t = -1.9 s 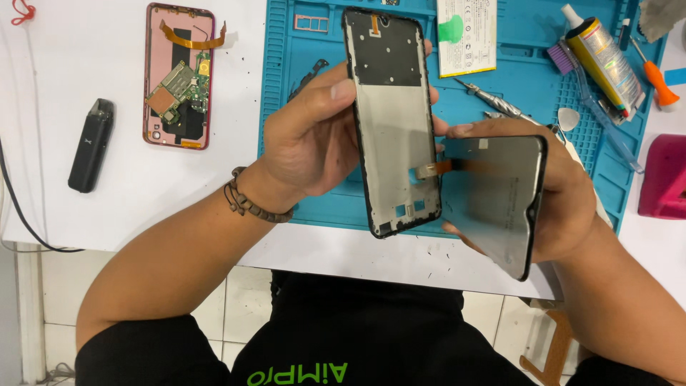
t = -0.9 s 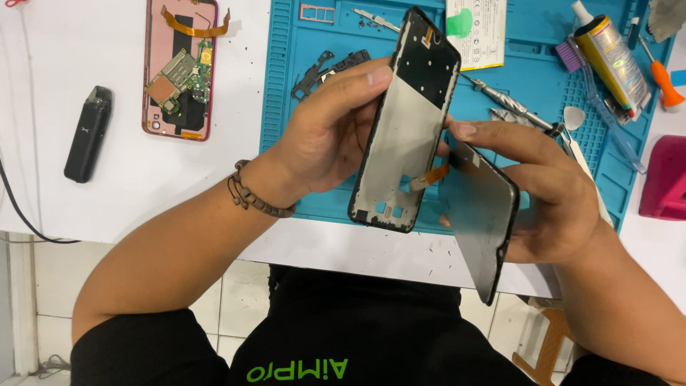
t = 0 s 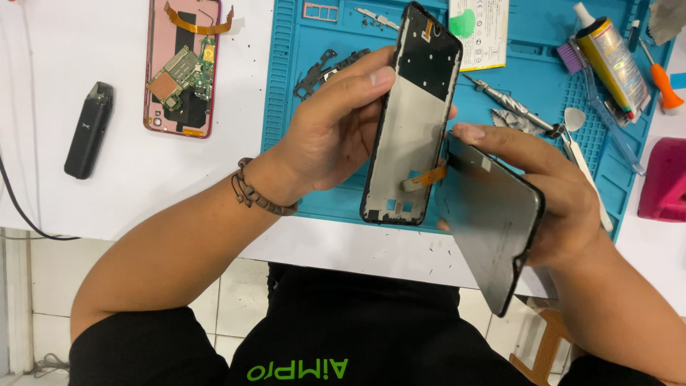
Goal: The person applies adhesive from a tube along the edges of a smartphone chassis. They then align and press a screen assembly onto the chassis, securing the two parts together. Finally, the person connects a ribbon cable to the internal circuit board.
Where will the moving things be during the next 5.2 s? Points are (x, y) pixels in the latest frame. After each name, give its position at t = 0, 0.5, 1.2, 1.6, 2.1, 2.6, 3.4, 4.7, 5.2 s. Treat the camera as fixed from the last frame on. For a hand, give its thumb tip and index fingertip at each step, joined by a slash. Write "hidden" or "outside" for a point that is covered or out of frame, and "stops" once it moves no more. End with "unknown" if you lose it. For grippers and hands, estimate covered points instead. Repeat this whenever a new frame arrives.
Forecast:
smartphone chassis frame: (411, 118) (406, 119) (412, 117) (412, 121) (414, 113) (412, 108) (441, 112) stops
phone screen assembly: (491, 220) (479, 210) (484, 210) (478, 204) (480, 175) (480, 133) (466, 107) (452, 109) (446, 109)
left hand: (388, 75)/(437, 64) (377, 73)/(434, 73) (377, 80)/(429, 46) (388, 79)/(430, 72) (378, 92)/(419, 30) (389, 129)/(390, 16) (441, 165)/(426, 44) (440, 161)/(433, 46) (442, 162)/(436, 46)
right hand: (459, 229)/(481, 191) (459, 230)/(509, 171) (454, 230)/(488, 178) (463, 228)/(496, 181) (449, 229)/(503, 172) (459, 217)/(512, 140) (451, 204)/(495, 123) (440, 197)/(476, 121) (437, 196)/(470, 123)

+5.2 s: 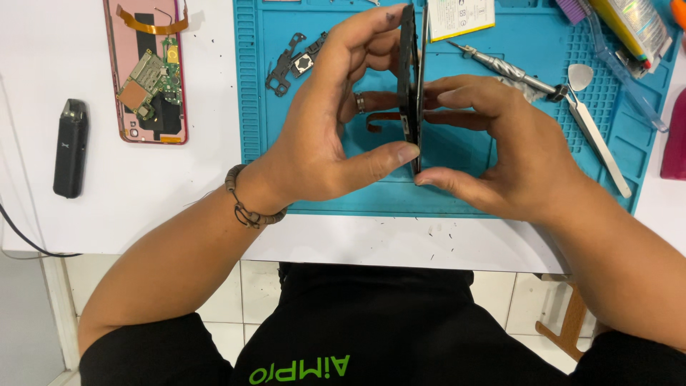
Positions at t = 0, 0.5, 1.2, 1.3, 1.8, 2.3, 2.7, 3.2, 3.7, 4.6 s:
smartphone chassis frame: (409, 88) (409, 93) (425, 90) (428, 97) (450, 76) (441, 67) (444, 71) (449, 80) (471, 102) (464, 92)
phone screen assembly: (421, 86) (418, 93) (435, 97) (434, 97) (451, 73) (442, 68) (442, 77) (448, 87) (469, 111) (462, 103)
left hand: (416, 148)/(393, 15) (416, 152)/(399, 15) (410, 172)/(412, 46) (390, 142)/(386, 64) (375, 77)/(378, 58) (376, 59)/(383, 58) (369, 60)/(376, 30) (372, 72)/(380, 60) (415, 126)/(414, 100) (396, 94)/(409, 79)
right hand: (422, 182)/(449, 99) (416, 184)/(431, 101) (420, 168)/(449, 88) (424, 149)/(455, 82) (466, 98)/(483, 54) (474, 111)/outside (515, 74)/(524, 57) (539, 68)/(528, 66) (546, 83)/(529, 85) (521, 80)/(521, 78)

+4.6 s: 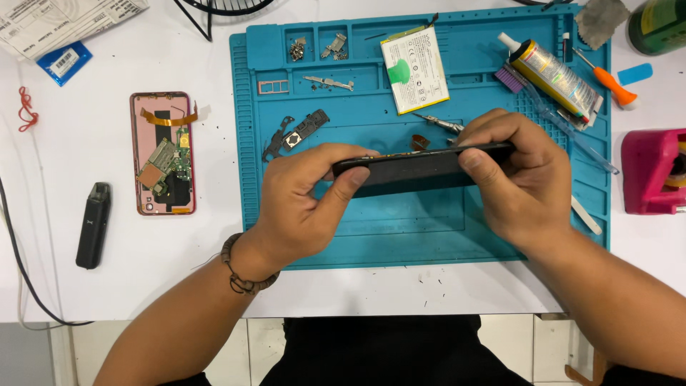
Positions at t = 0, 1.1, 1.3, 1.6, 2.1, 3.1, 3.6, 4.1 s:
smartphone chassis frame: (420, 164) (419, 149) (419, 150) (413, 154) (411, 150) (403, 148) (391, 152) (353, 159)
phone screen assembly: (420, 173) (419, 152) (419, 153) (414, 157) (411, 153) (403, 150) hidden hidden
left hand: (362, 172)/(374, 157) (350, 160)/(355, 145) (350, 162)/(355, 147) (337, 152)/(353, 140) (350, 154)/(356, 128) (356, 157)/(347, 123) (318, 152)/(302, 79) (343, 205)/(328, 90)
right hand: (466, 150)/(467, 148) (474, 139)/(470, 126) (474, 139)/(472, 131) (467, 147)/(460, 142) (466, 143)/(459, 131) (456, 155)/(448, 119) (470, 167)/(445, 170) (408, 261)/(393, 187)

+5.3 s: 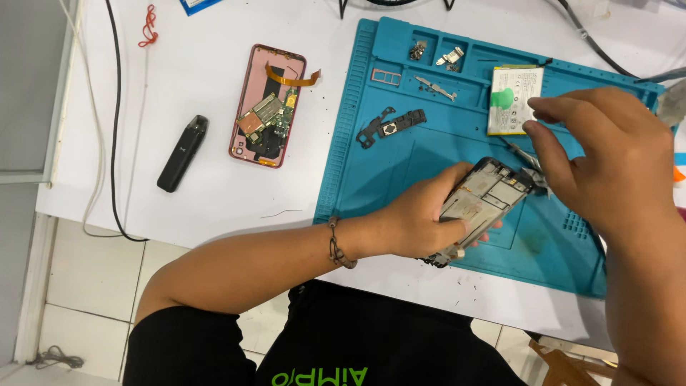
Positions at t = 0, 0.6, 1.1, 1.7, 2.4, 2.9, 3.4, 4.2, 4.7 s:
smartphone chassis frame: (477, 210) (373, 161) (414, 198) (443, 204) (454, 199) (472, 192) (478, 190) (479, 188) (486, 187)
main circuit board: (260, 118) (260, 118) (260, 118) (249, 123) (315, 82) (543, 186) (552, 173) (496, 163) (490, 167)
left hand: (473, 220)/(494, 184) (365, 142)/(390, 125) (421, 172)/(441, 176) (461, 187)/(470, 199) (464, 181)/(475, 175) (481, 174)/(483, 145) (481, 178)/(474, 123) (473, 181)/(479, 134) (475, 177)/(481, 133)
right hand: (530, 120)/(537, 105) (438, 152)/(431, 137) (293, 133)/(274, 113) (255, 109)/(253, 107) (324, 83)/(330, 81) (565, 186)/(549, 189) (563, 178)/(589, 165) (528, 174)/(525, 158) (511, 176)/(517, 170)

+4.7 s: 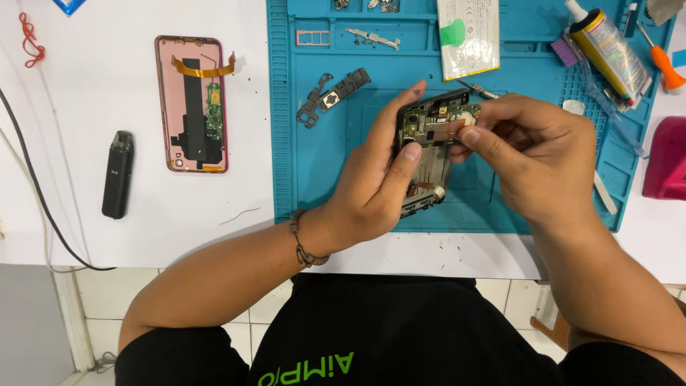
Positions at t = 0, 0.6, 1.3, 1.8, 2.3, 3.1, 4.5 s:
smartphone chassis frame: (431, 153) (433, 159) (430, 166) (442, 155) (438, 123) stops
main circuit board: (439, 124) (441, 131) (437, 135) (447, 131) (406, 105) stops
left hand: (416, 145)/(417, 89) (418, 156)/(425, 109) (415, 156)/(425, 117) (428, 144)/(425, 143) (407, 128)/(399, 118) (410, 136)/(406, 83) (409, 140)/(399, 87)
right hand: (463, 131)/(470, 122) (462, 126)/(481, 124) (454, 130)/(463, 123) (470, 117)/(483, 123) (433, 166)/(460, 170) (420, 149)/(470, 159) (431, 140)/(450, 157)

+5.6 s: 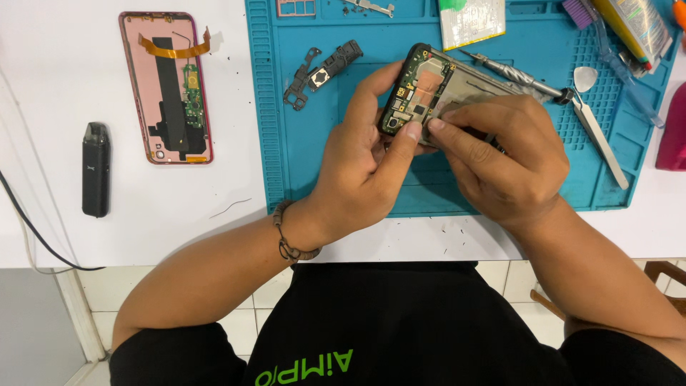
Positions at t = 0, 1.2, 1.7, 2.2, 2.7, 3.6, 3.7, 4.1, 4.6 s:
smartphone chassis frame: (452, 104) (448, 105) (446, 103) (445, 101) (442, 104) (431, 114) (443, 105) (434, 110) (343, 81)
main circuit board: (419, 92) (417, 95) (417, 93) (415, 91) (410, 96) (423, 69) (445, 51) (445, 60) (345, 17)
left hand: (419, 127)/(410, 66) (413, 126)/(412, 72) (414, 124)/(410, 70) (414, 123)/(410, 70) (407, 125)/(402, 68) (412, 114)/(385, 27) (429, 132)/(394, 39) (412, 115)/(413, 96) (313, 83)/(319, 52)
right hand: (446, 129)/(434, 126) (438, 134)/(427, 129) (438, 127)/(429, 124) (431, 130)/(426, 126) (429, 141)/(418, 125) (458, 122)/(462, 102) (460, 119)/(469, 94) (443, 131)/(458, 102) (440, 150)/(449, 109)

